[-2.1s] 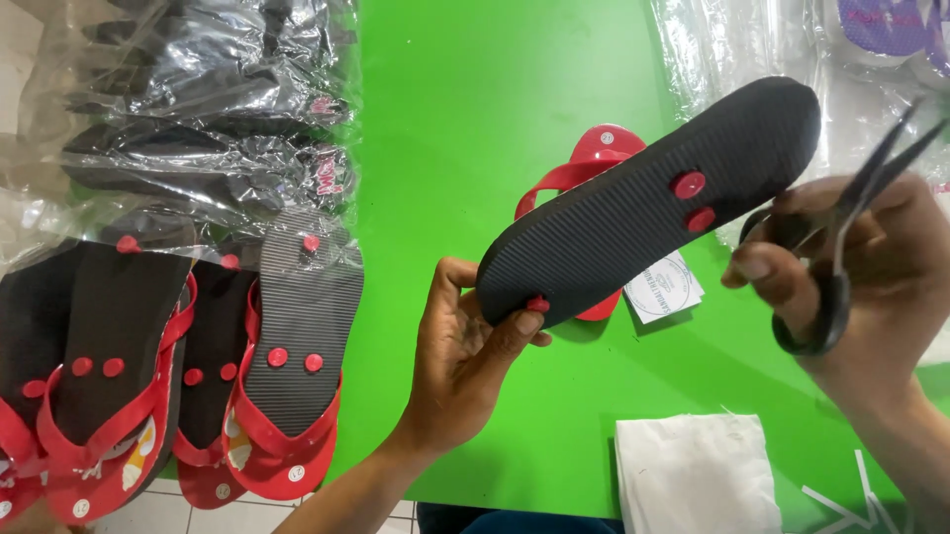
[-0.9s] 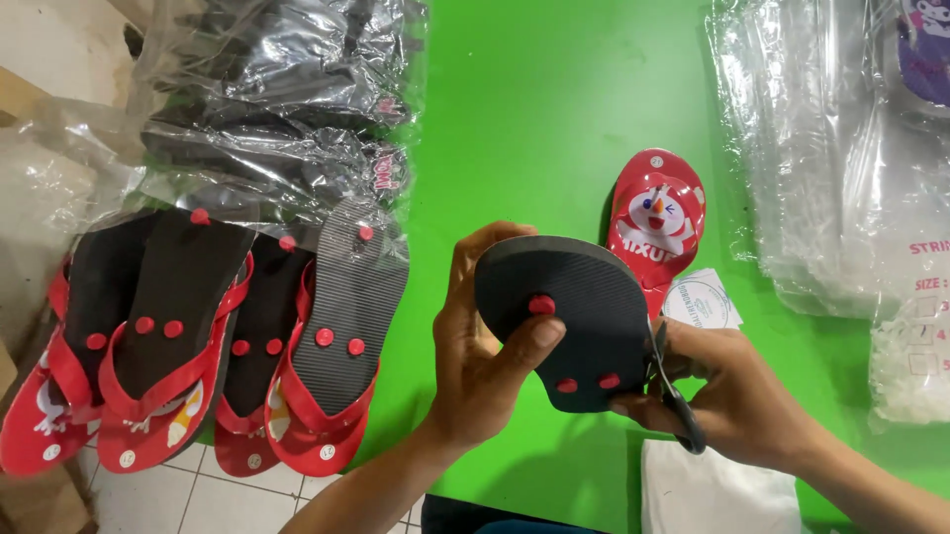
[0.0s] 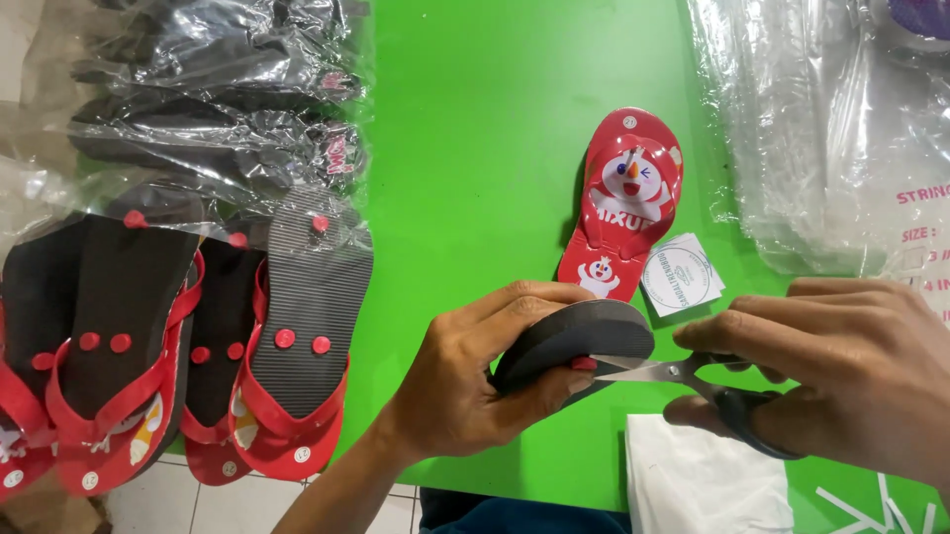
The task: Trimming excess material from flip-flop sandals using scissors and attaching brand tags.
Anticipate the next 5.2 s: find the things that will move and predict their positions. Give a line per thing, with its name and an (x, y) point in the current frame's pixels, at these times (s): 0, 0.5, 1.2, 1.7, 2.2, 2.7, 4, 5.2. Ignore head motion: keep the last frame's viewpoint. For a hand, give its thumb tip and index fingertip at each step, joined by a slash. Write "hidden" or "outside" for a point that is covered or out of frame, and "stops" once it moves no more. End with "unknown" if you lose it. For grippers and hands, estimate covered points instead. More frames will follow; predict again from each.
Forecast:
red flip-flop with black sole: (576, 344) (581, 356) (585, 360) (582, 360) (560, 372) (540, 382) (533, 383) (531, 388)
black-handled scissors: (690, 375) (681, 388) (678, 394) (675, 392) (680, 357) (661, 349) (660, 341) (651, 339)
left hand: (587, 371)/(589, 313) (591, 389)/(600, 326) (593, 393)/(600, 326) (592, 393)/(600, 326) (589, 368)/(588, 307) (580, 354)/(575, 313) (570, 341)/(545, 335) (572, 336)/(553, 335)
right hand: (666, 416)/(682, 350) (657, 451)/(675, 377) (650, 433)/(670, 375) (654, 457)/(659, 375) (642, 402)/(679, 335) (648, 370)/(680, 329) (638, 366)/(670, 317) (649, 356)/(665, 325)

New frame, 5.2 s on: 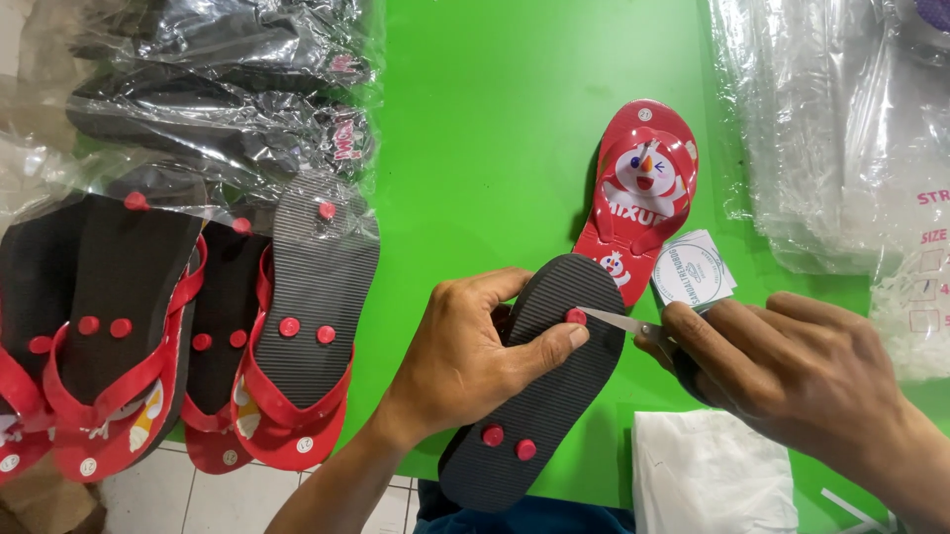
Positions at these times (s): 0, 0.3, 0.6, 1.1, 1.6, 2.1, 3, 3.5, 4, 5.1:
red flip-flop with black sole: (540, 383) (538, 380) (539, 380) (541, 380) (545, 377) (546, 377) (582, 350) (581, 354) (588, 361) (568, 362)
black-handled scissors: (661, 335) (669, 333) (667, 336) (673, 328) (667, 333) (676, 318) (658, 344) (657, 341) (667, 343) (669, 339)
left hand: (584, 331)/(563, 329) (579, 329)/(559, 327) (586, 338)/(562, 326) (582, 340)/(554, 331) (573, 327)/(555, 326) (572, 320)/(570, 309) (584, 325)/(566, 300) (584, 323)/(566, 299) (594, 329)/(572, 310) (577, 330)/(560, 319)
right hand: (658, 353)/(676, 322) (639, 373)/(674, 323) (647, 369)/(673, 317) (641, 355)/(687, 326) (641, 353)/(682, 311) (692, 312)/(691, 295) (659, 353)/(679, 338) (681, 346)/(672, 339) (694, 348)/(683, 323) (680, 331)/(690, 321)

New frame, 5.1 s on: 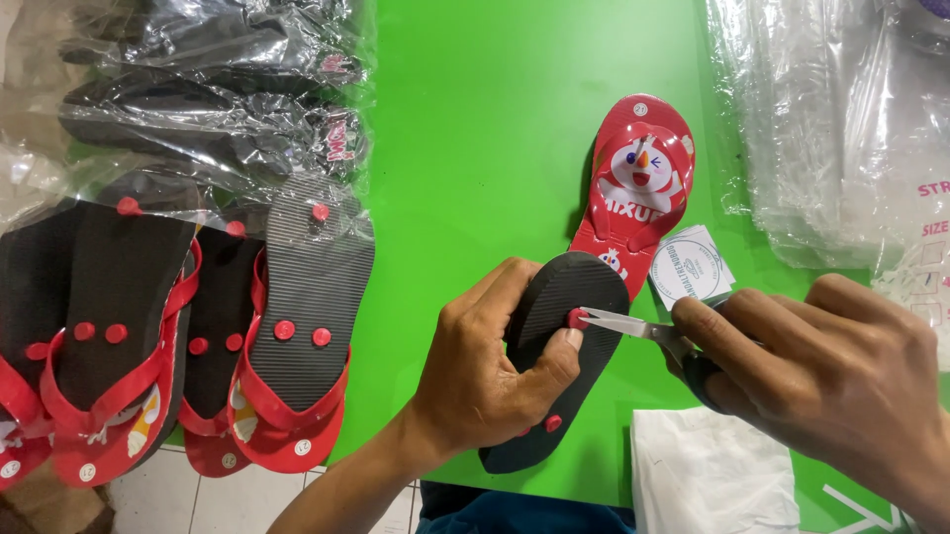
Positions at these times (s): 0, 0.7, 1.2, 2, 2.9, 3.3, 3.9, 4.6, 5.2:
red flip-flop with black sole: (561, 360) (553, 371) (551, 372) (547, 342) (578, 371) (577, 376) (574, 383) (571, 382) (534, 188)
black-handled scissors: (665, 335) (670, 334) (668, 345) (715, 303) (678, 325) (682, 320) (682, 322) (678, 307) (755, 190)
left hand: (570, 329)/(553, 317) (570, 336)/(541, 333) (568, 339)/(542, 343) (540, 306)/(550, 282) (573, 352)/(574, 322) (568, 354)/(570, 329) (577, 361)/(577, 338) (582, 347)/(575, 331) (576, 122)/(534, 95)
right hand: (676, 328)/(686, 317) (699, 330)/(681, 318) (680, 348)/(679, 323) (658, 340)/(674, 293) (672, 339)/(691, 318) (674, 337)/(697, 311) (669, 325)/(709, 320) (663, 327)/(696, 312) (703, 224)/(737, 171)

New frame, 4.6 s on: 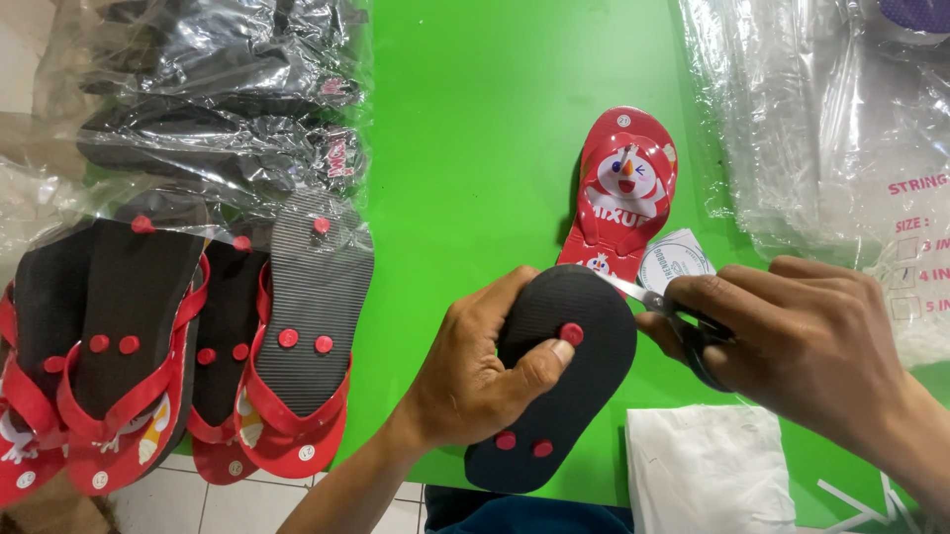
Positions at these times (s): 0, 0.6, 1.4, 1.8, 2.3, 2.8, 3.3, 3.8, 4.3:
red flip-flop with black sole: (558, 378) (524, 198) (509, 199) (512, 198) (505, 193) stops
black-handled scissors: (663, 307) (735, 195) (651, 166) (656, 167) (727, 203) (673, 352) (659, 354) stops
left hand: (566, 343)/(561, 330) (560, 134)/(520, 111) (511, 239)/(505, 124) (507, 230)/(505, 111) (534, 293)/(514, 211) (525, 339)/(503, 270) (532, 325)/(508, 253) (586, 278)/(547, 217) (596, 171)/(560, 109)
right hand: (648, 325)/(679, 311) (685, 227)/(715, 176) (615, 201)/(637, 149) (612, 200)/(637, 153) (683, 254)/(718, 177) (706, 378)/(677, 326) (696, 381)/(660, 320) (708, 385)/(674, 335) (694, 522)/(654, 473)

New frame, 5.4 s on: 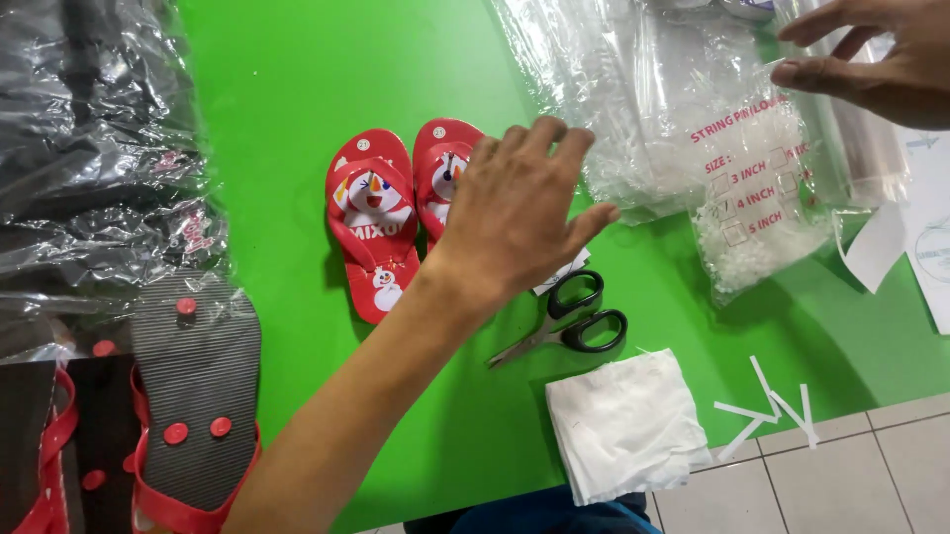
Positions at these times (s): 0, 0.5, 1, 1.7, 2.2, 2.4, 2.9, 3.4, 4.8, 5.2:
clear bag of string pins with red print: (750, 193) (749, 170) (618, 217) (491, 283) (485, 283) (476, 275) (448, 262) (448, 244) stops
left hand: (615, 213)/(584, 148) (740, 158)/(672, 77) (564, 216)/(551, 138) (455, 219)/(414, 253) (442, 217)/(417, 253) (428, 213)/(398, 253) (416, 199)/(377, 243) (405, 191)/(395, 231) (400, 185)/(392, 224) (400, 182)/(391, 219)
right hand: (781, 79)/(782, 44) (820, 90)/(820, 74) outside/(713, 13) (541, 153)/(507, 169) (511, 153)/(465, 152) (502, 139)/(472, 140) (554, 96)/(532, 57) (545, 109)/(501, 127) (647, 141)/(591, 112) (666, 178)/(599, 169)

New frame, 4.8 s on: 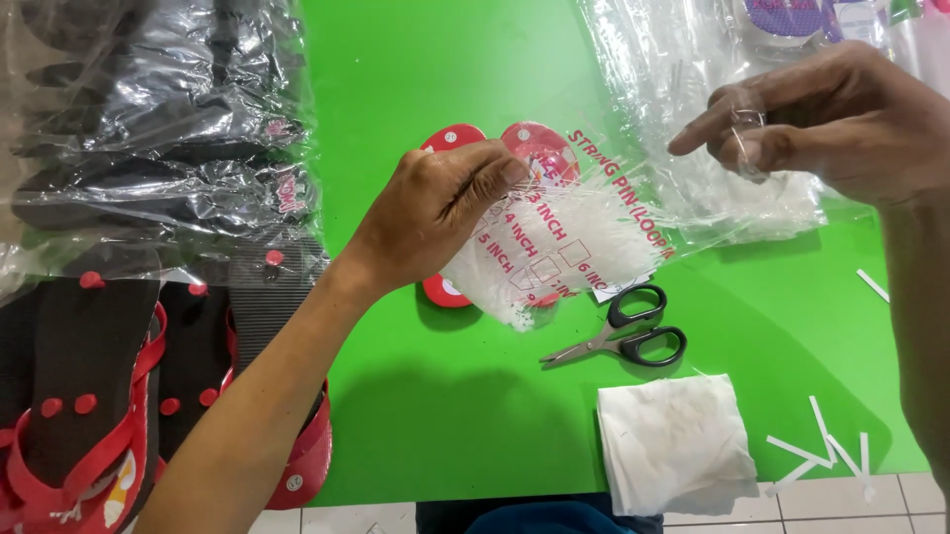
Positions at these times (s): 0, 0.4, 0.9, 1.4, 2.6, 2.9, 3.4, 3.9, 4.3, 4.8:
clear bag of string pins with red print: (557, 234) (560, 237) (555, 239) (553, 244) (564, 224) (573, 211) (590, 196) (742, 150) (803, 185) (803, 185)
thin white string pin: hidden hidden hidden hidden hidden (777, 115) (744, 139) (705, 166) (670, 191) (656, 226)
left hand: (520, 174)/(493, 212) (519, 172)/(493, 208) (508, 168)/(525, 186) (522, 178)/(517, 209) (498, 155)/(525, 173) (490, 141)/(519, 164) (477, 131)/(511, 164) (653, 91)/(655, 125) (698, 143)/(684, 68) (652, 244)/(647, 230)
right hand: (753, 165)/(697, 132) (772, 201)/(699, 186) (690, 156)/(726, 122) (666, 244)/(647, 219) (768, 193)/(744, 172) (828, 120)/(823, 92) unknown

